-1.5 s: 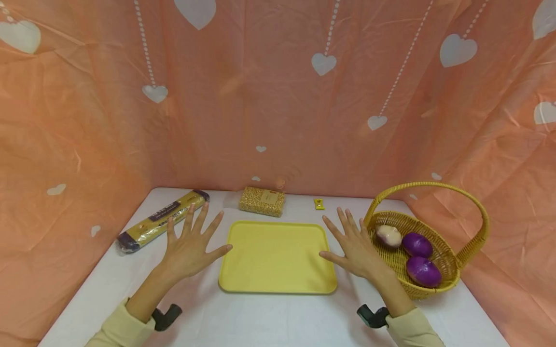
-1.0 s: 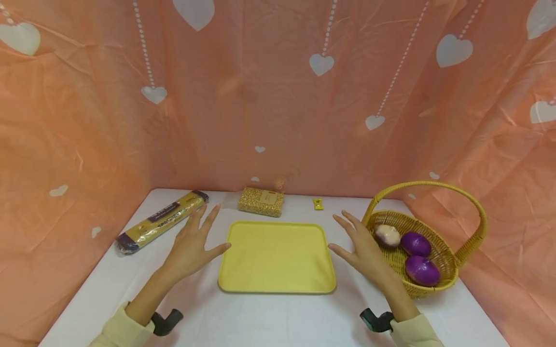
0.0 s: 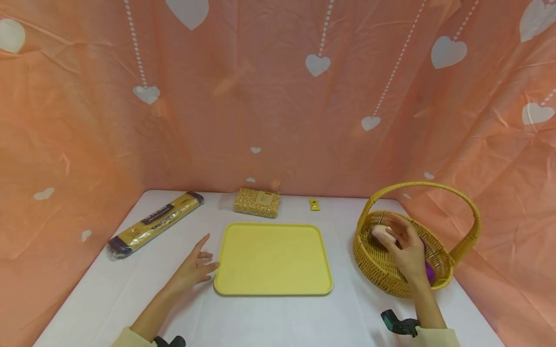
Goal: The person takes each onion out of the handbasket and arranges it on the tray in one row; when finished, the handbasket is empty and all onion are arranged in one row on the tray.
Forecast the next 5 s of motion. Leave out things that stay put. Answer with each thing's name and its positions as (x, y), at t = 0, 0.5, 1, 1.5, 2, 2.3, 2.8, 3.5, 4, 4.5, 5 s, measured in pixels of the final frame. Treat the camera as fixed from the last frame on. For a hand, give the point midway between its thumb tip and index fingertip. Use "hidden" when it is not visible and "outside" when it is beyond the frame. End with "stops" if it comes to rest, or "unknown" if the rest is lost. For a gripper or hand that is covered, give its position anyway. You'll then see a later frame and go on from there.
left hand: (209, 250) (212, 255) (212, 260) (214, 263) stops
right hand: (384, 226) (391, 225) (395, 223) (396, 222) (396, 220) (396, 219) (397, 217) (396, 218) (396, 220) (393, 222) (390, 224)

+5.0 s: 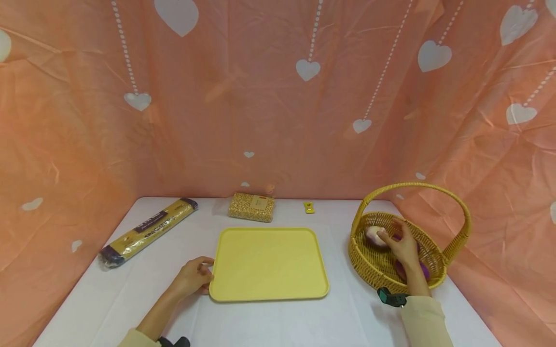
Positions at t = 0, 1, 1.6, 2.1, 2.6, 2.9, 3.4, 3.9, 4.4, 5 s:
right hand: (384, 225) (379, 230) (376, 233) (374, 238) (374, 238) (374, 238) (377, 233) (380, 229) (380, 230) (367, 233)

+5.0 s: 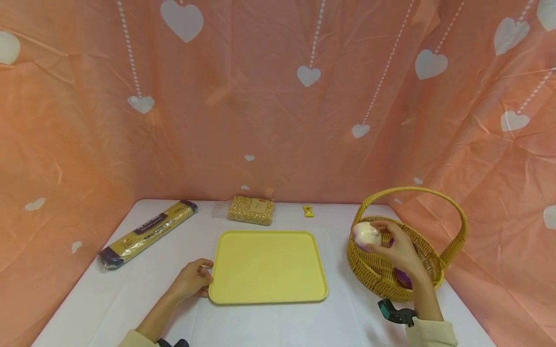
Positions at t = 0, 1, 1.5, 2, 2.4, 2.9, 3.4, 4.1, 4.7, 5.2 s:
pale peeled onion: (367, 236) (342, 230) (333, 226) (322, 223) (314, 222) (301, 222) (288, 223) (275, 227) (264, 232) (252, 241)
right hand: (366, 236) (342, 230) (331, 226) (320, 223) (312, 222) (299, 221) (286, 223) (272, 225) (261, 231) (249, 238)

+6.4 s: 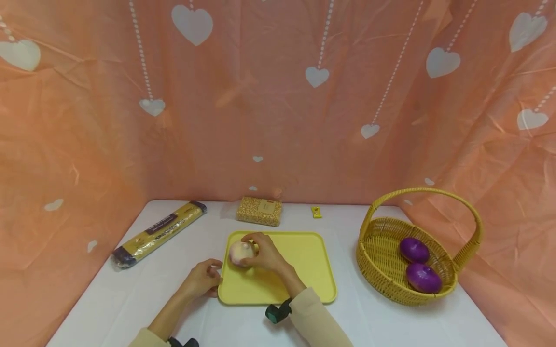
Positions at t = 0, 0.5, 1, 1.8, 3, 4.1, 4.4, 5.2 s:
right hand: (238, 252) (236, 251) (237, 251) (257, 236) (339, 226) (376, 227) (383, 227) (394, 229)

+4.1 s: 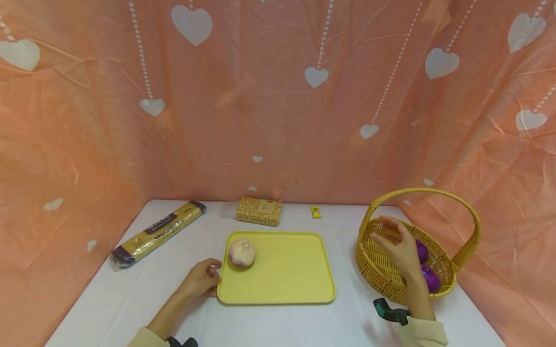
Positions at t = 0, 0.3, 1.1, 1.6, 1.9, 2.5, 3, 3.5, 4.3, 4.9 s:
right hand: (375, 227) (383, 227) (393, 229) (397, 229) (398, 229) (402, 231) (403, 232) (408, 234) (411, 239) (408, 241)

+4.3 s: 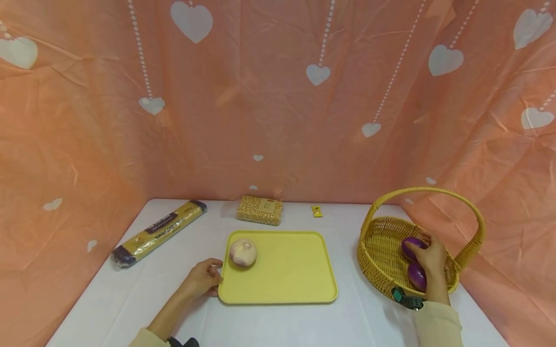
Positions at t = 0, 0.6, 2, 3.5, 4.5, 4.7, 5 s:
purple onion: (415, 249) (414, 249) (401, 246) (376, 227) (317, 227) (308, 229) (300, 233)
right hand: (413, 238) (410, 241) (397, 241) (373, 224) (313, 226) (304, 228) (295, 233)

